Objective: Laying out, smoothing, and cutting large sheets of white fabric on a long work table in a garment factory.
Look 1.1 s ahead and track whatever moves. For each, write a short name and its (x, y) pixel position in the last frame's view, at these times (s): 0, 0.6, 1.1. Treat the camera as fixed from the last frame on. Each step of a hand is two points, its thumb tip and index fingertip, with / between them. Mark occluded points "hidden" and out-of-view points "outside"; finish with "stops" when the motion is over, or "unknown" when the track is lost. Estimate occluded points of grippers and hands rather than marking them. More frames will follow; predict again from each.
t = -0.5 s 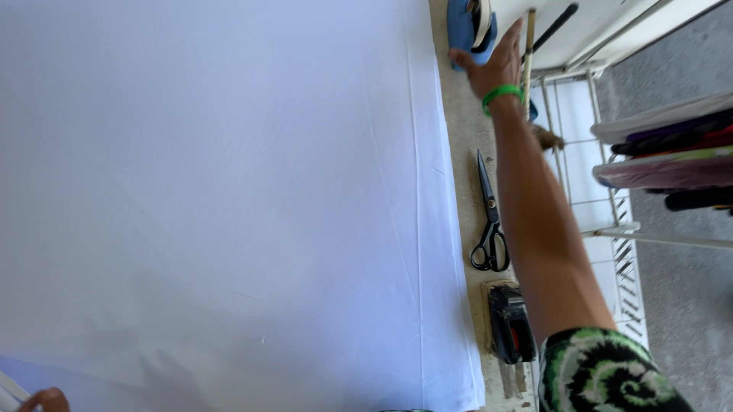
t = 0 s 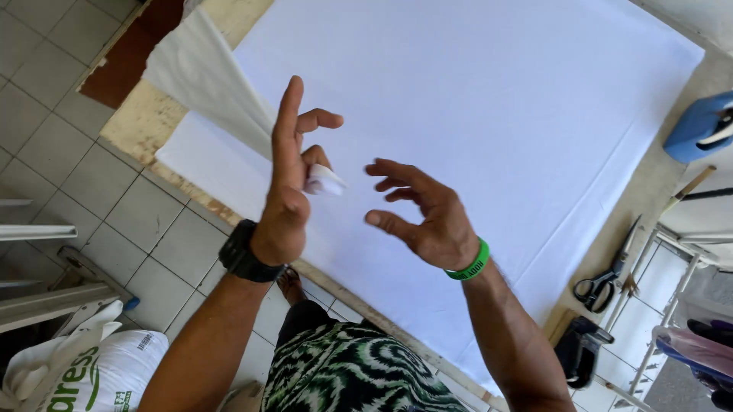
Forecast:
white fabric sheet: (223, 92) (2, 94) (31, 30)
left hand: (289, 213)/(286, 90) (71, 241)/(86, 110) (79, 69)/(73, 45)
right hand: (370, 221)/(377, 170) (148, 186)/(146, 168) (129, 28)/(122, 27)

